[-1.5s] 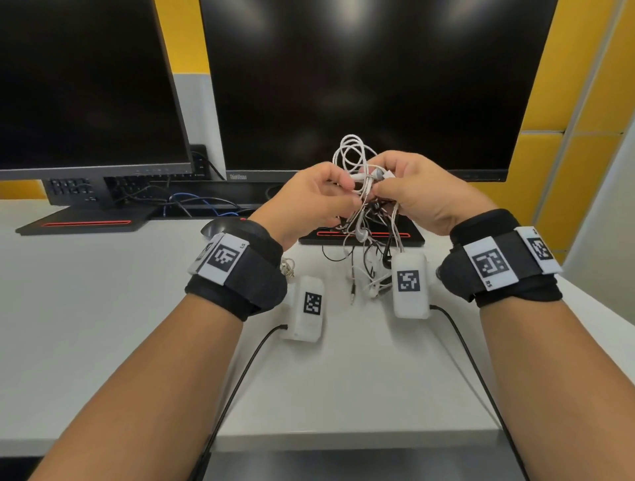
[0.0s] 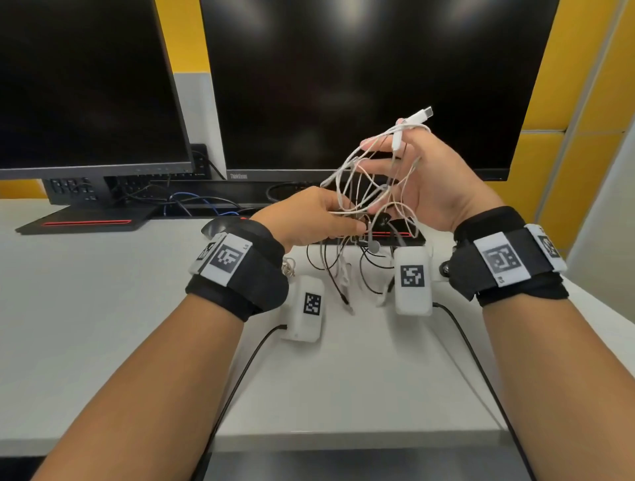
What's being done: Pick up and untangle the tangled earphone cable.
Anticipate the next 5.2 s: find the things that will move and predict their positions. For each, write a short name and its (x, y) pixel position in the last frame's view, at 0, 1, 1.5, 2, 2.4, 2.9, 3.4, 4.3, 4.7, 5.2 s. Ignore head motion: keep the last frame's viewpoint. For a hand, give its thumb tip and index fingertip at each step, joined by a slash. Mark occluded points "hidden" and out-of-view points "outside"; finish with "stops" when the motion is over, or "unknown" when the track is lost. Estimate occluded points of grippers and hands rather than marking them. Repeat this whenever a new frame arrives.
tangled bunch of white and black earphones: (369, 203) (350, 206) (353, 201) (358, 218) (355, 218) (367, 207) (356, 219) (368, 219) (357, 219) (348, 217)
left hand: (367, 225)/(364, 224) (339, 157)/(352, 152) (347, 157)/(325, 114) (370, 189)/(358, 190) (336, 189)/(334, 200) (367, 182)/(356, 166) (351, 172)/(355, 191) (342, 181)/(350, 167) (359, 194)/(357, 191) (324, 162)/(324, 145)
right hand: (391, 128)/(361, 151) (381, 191)/(372, 170) (373, 184)/(367, 188) (371, 174)/(374, 172) (368, 175)/(369, 177) (368, 139)/(361, 173) (397, 117)/(363, 179) (372, 164)/(371, 174) (368, 159)/(363, 170) (373, 171)/(386, 189)

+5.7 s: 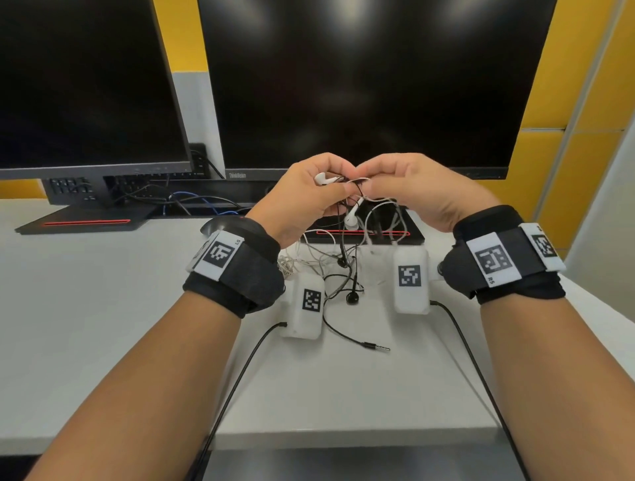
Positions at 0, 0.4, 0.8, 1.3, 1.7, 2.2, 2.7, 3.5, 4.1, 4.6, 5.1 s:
left hand: (354, 186)/(360, 178) (347, 206)/(358, 202) (364, 209)/(364, 202) (362, 202)/(363, 199) (327, 166)/(343, 168) (353, 194)/(354, 189) (352, 195)/(364, 192) (360, 208)/(358, 206) (350, 214)/(355, 209) (363, 192)/(358, 186) (336, 206)/(350, 199)
right hand: (362, 186)/(346, 179) (363, 185)/(360, 186) (370, 175)/(365, 169) (367, 172)/(361, 171) (373, 181)/(364, 178) (373, 180)/(364, 172) (364, 184)/(366, 196) (376, 162)/(369, 169) (416, 140)/(402, 138) (377, 143)/(374, 147) (364, 204)/(366, 209)

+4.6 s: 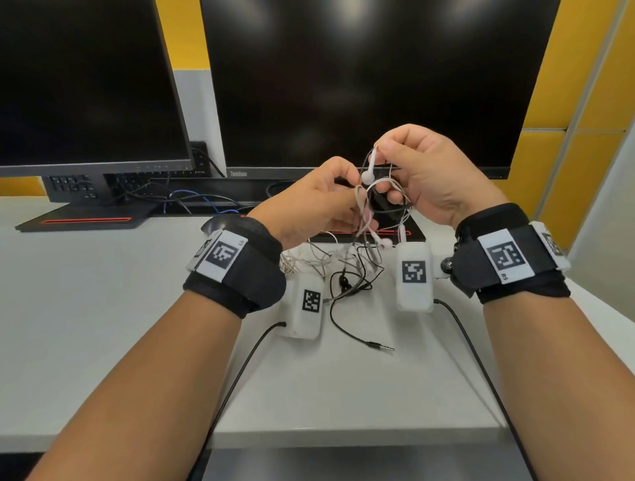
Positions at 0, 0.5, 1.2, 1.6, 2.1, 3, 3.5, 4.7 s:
tangled bunch of white and black earphones: (364, 226) (350, 237) (354, 235) (355, 245) (355, 243) (360, 238) (355, 239) (352, 251)
left hand: (365, 191)/(360, 185) (338, 205)/(351, 198) (353, 204)/(352, 205) (354, 196)/(355, 190) (363, 196)/(357, 188) (358, 188)/(363, 197) (349, 175)/(350, 175) (352, 176)/(354, 184)
right hand: (379, 141)/(376, 146) (366, 204)/(368, 209) (395, 179)/(402, 183) (357, 184)/(347, 188) (375, 182)/(374, 192) (379, 144)/(375, 139) (360, 190)/(363, 197) (374, 191)/(369, 190)

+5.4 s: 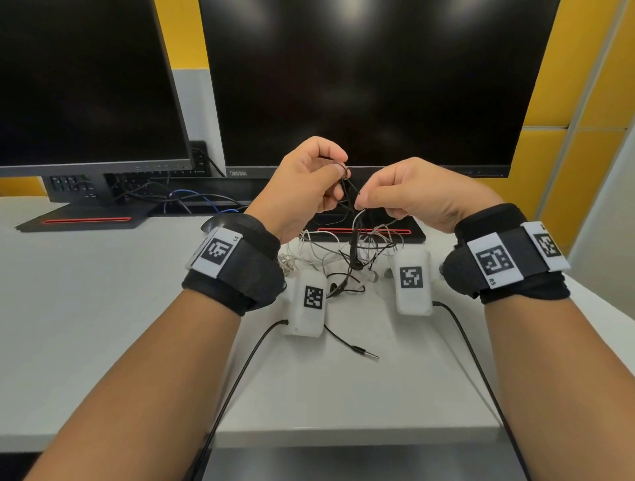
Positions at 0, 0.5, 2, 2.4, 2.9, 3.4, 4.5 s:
left hand: (339, 171)/(347, 160) (373, 201)/(351, 204) (350, 174)/(338, 189) (360, 188)/(366, 185) (346, 178)/(340, 177) (349, 190)/(346, 196) (342, 163)/(354, 219)
right hand: (356, 199)/(354, 208) (387, 133)/(380, 138) (399, 180)/(391, 185) (382, 183)/(361, 186) (380, 178)/(377, 182) (397, 154)/(388, 147) (400, 115)/(389, 122)

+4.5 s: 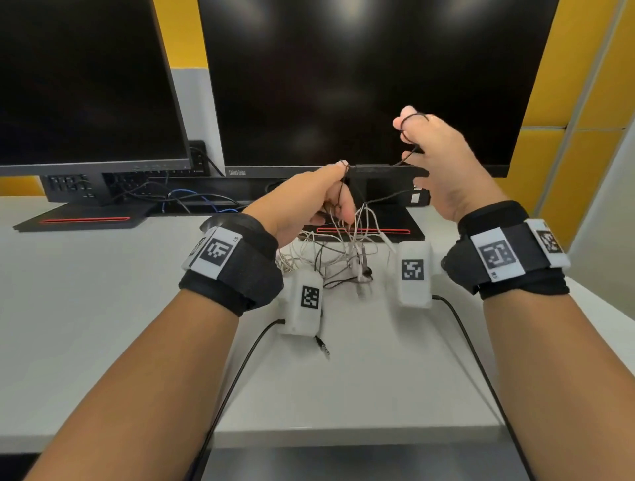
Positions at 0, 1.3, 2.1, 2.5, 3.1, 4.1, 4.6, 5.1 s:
tangled bunch of white and black earphones: (349, 243) (353, 212) (367, 195) (371, 208) (370, 193) (367, 212) (355, 222) (351, 222)
left hand: (342, 163)/(354, 219) (349, 150)/(346, 158) (314, 149)/(311, 143) (366, 213)/(356, 224) (351, 183)/(351, 188) (348, 152)/(357, 203) (365, 194)/(363, 196) (348, 187)/(343, 192)
right hand: (400, 115)/(389, 122) (363, 194)/(364, 193) (418, 149)/(416, 170) (443, 136)/(433, 132) (435, 133)/(427, 125) (405, 125)/(403, 142) (387, 131)/(370, 143) (426, 116)/(415, 129)

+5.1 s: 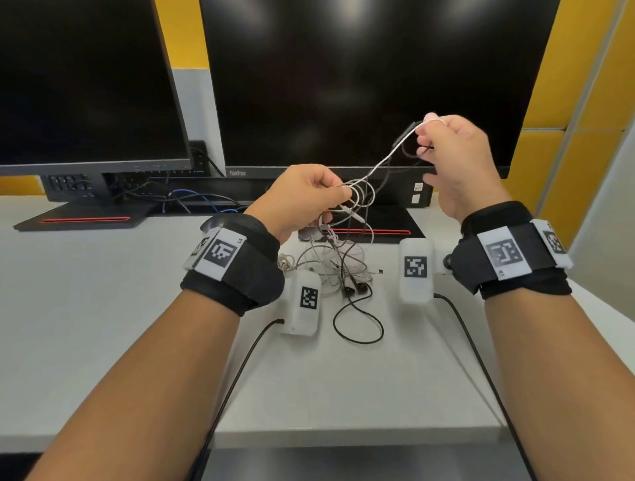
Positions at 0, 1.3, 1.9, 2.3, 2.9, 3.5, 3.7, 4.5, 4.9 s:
tangled bunch of white and black earphones: (351, 223) (355, 229) (358, 218) (349, 222) (346, 220) (343, 229) (346, 229) (390, 197) (379, 193)
left hand: (349, 188)/(344, 193) (348, 175)/(345, 172) (319, 155)/(330, 180) (309, 117)/(346, 137) (366, 186)/(351, 170) (341, 187)/(347, 185) (348, 189)/(349, 175) (349, 186)/(353, 194) (359, 218)/(366, 226)
right hand: (427, 117)/(416, 131) (429, 102)/(374, 160) (408, 136)/(393, 139) (358, 205)/(367, 198) (359, 189)/(358, 169) (388, 179)/(393, 148) (380, 184)/(379, 165) (423, 118)/(417, 118) (428, 101)/(416, 105)

